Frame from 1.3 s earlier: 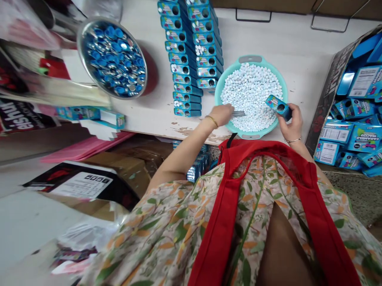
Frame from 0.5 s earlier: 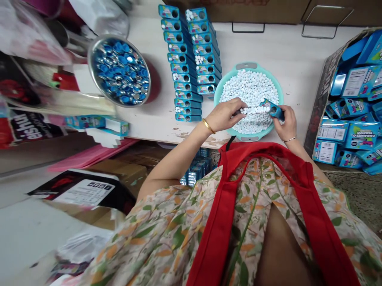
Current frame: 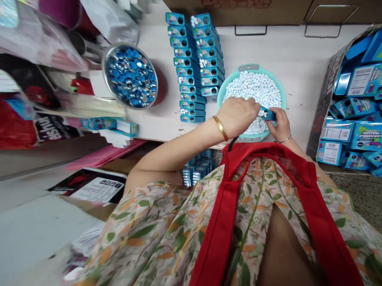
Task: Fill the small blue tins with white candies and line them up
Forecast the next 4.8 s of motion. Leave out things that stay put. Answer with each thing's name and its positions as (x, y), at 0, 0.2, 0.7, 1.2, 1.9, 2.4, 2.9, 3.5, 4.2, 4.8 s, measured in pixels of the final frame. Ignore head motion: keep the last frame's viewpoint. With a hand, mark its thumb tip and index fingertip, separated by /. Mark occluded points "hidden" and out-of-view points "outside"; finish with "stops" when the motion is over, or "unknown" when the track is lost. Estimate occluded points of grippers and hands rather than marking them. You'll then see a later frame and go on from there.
narrow metal scoop: (258, 108) (255, 107) (244, 107) (230, 108) (206, 96) (236, 117) (251, 116) (257, 109) (253, 114) (254, 114)
small blue tin: (267, 114) (263, 114) (249, 119) (225, 120) (207, 99) stops
small blue tin: hidden hidden hidden hidden hidden (355, 102) (289, 142) (289, 136) (263, 117) (262, 118)
left hand: (252, 110)/(253, 112) (252, 113)/(253, 116) (243, 125)/(239, 107) (231, 121)/(226, 111) (210, 105)/(202, 95) (232, 123)/(233, 119) (251, 120)/(252, 117) (253, 114)/(254, 109) (245, 119)/(248, 111) (248, 117)/(246, 118)
right hand: (265, 119)/(265, 110) (264, 121)/(265, 111) (253, 125)/(257, 113) (245, 128)/(246, 113) (340, 117)/(356, 103) (348, 111)/(360, 97) (295, 140)/(279, 130) (283, 146)/(278, 129) (258, 122)/(264, 105) (256, 122)/(263, 105)

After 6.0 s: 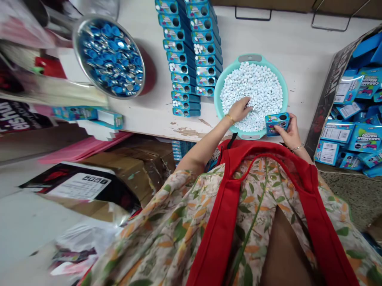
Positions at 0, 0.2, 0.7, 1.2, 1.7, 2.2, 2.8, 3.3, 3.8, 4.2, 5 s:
narrow metal scoop: (249, 104) (251, 107) (254, 106) (247, 98) (253, 107) (253, 109) (260, 107) (249, 109) (255, 107) (256, 105) (247, 96)
small blue tin: (277, 122) (277, 115) (264, 111) (267, 109) (290, 106) (271, 108) (267, 111) (288, 104) (288, 106) (269, 108) (263, 114)
left hand: (250, 108)/(251, 103) (245, 110)/(244, 104) (240, 109)/(247, 107) (232, 104)/(236, 103) (252, 111)/(255, 107) (242, 113)/(246, 108) (248, 108)/(250, 113) (244, 113)/(247, 112) (246, 112)/(248, 108) (246, 107)/(249, 105) (231, 102)/(234, 96)
right hand: (275, 127)/(283, 114) (275, 124)/(283, 112) (263, 117)/(265, 108) (267, 117)/(270, 107) (286, 116)/(297, 104) (270, 116)/(273, 106) (265, 118)/(267, 107) (284, 114)/(294, 104) (284, 115)/(293, 105) (268, 116)/(270, 105) (263, 121)/(270, 109)

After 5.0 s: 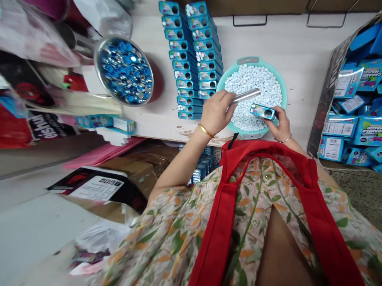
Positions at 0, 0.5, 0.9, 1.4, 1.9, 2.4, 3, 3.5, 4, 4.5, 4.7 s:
narrow metal scoop: (246, 95) (254, 107) (249, 109) (249, 111) (208, 114) (215, 94) (247, 111) (256, 108) (256, 108) (256, 107) (259, 106)
small blue tin: (263, 112) (289, 109) (272, 112) (264, 118) (219, 127) (207, 103) stops
small blue tin: hidden hidden hidden hidden hidden hidden (290, 135) (291, 122) (287, 110) (267, 110) (268, 110)
left hand: (231, 102)/(234, 96) (252, 112)/(253, 110) (241, 114)/(243, 110) (244, 120)/(241, 109) (213, 124)/(209, 117) (210, 107)/(210, 98) (242, 115)/(243, 114) (255, 113)/(257, 110) (248, 111)/(249, 104) (251, 111)/(248, 105) (253, 108)/(251, 108)
right hand: (263, 120)/(270, 108) (285, 117)/(298, 107) (271, 117)/(277, 106) (259, 119)/(262, 107) (320, 112)/(334, 102) (358, 118)/outside (294, 136)/(287, 137) (289, 128)/(294, 120) (284, 120)/(292, 109) (270, 118)/(270, 108) (269, 118)/(270, 107)

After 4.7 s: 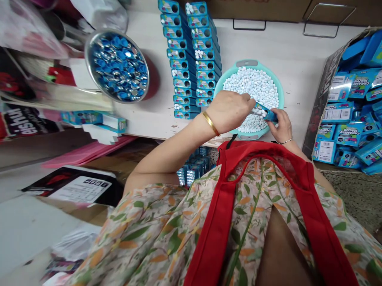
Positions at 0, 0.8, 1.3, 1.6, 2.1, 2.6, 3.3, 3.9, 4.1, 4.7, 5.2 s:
narrow metal scoop: (257, 109) (254, 105) (253, 105) (259, 105) (256, 105) (257, 112) (254, 108) (253, 100) (235, 103) (252, 108) (257, 106)
small blue tin: (266, 113) (284, 109) (276, 109) (268, 110) (268, 110) (282, 108) (269, 113) (268, 112) (279, 108) (287, 108) (266, 111)
left hand: (251, 110)/(249, 110) (252, 109)/(255, 108) (242, 107)/(248, 102) (247, 106)/(254, 102) (242, 104)/(246, 103) (253, 116)/(257, 114) (243, 110)/(248, 107) (241, 102)/(244, 101) (230, 103)/(232, 102) (245, 112)/(248, 109) (247, 106)/(251, 103)
right hand: (267, 121)/(268, 110) (283, 120)/(291, 110) (276, 118)/(279, 108) (269, 118)/(271, 107) (269, 118)/(271, 108) (281, 119)/(287, 108) (267, 120)/(269, 109) (267, 119)/(270, 109) (277, 118)/(283, 108) (283, 118)/(291, 108) (266, 118)/(268, 107)

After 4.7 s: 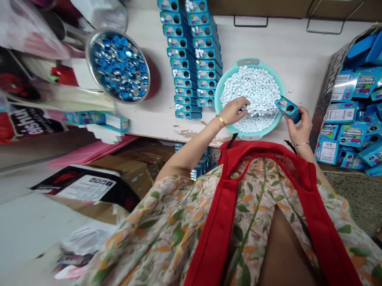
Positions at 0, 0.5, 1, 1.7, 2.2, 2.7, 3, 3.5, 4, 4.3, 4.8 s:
narrow metal scoop: (253, 108) (258, 106) (252, 107) (201, 116) (204, 107) (244, 118) (258, 111) (259, 109) (257, 110) (261, 110) (253, 104)
small blue tin: (288, 108) (267, 112) (267, 114) (214, 124) (204, 113) stops
small blue tin: hidden hidden hidden hidden (336, 116) (269, 140) (294, 126) (291, 115) (272, 111) stops
left hand: (246, 112)/(249, 108) (248, 106)/(252, 103) (245, 110)/(245, 104) (202, 125)/(196, 121) (207, 117)/(202, 109) (238, 121)/(238, 121) (256, 113)/(258, 112) (255, 113)/(256, 108) (245, 114)/(249, 110) (248, 110)/(254, 107) (238, 106)/(241, 104)
right hand: (285, 118)/(293, 108) (267, 118)/(269, 107) (261, 120)/(263, 110) (332, 106)/(353, 98) (343, 122)/(329, 114) (272, 154)/(266, 141) (295, 127)/(287, 122) (288, 124)/(296, 112) (272, 121)/(273, 108) stops

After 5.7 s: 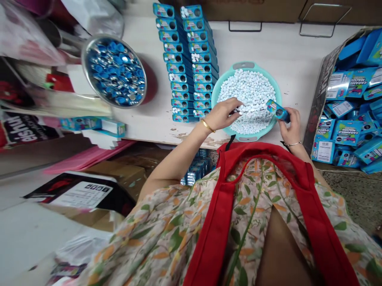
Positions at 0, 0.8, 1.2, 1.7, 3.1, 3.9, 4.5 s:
narrow metal scoop: (249, 110) (248, 100) (253, 112) (254, 112) (249, 98) (255, 110) (261, 111)
small blue tin: (278, 110) (268, 110) (289, 107) (275, 111) (278, 114) (267, 111) (261, 118)
left hand: (239, 114)/(243, 109) (234, 105)/(237, 104) (250, 117)/(255, 115) (243, 116)/(246, 111) (243, 104)/(248, 103) (241, 114)/(248, 109) (251, 123)/(255, 109)
right hand: (278, 120)/(281, 109) (271, 119)/(272, 109) (285, 119)/(293, 108) (278, 121)/(280, 110) (279, 124)/(282, 113) (271, 120)/(271, 110) (261, 124)/(262, 114)

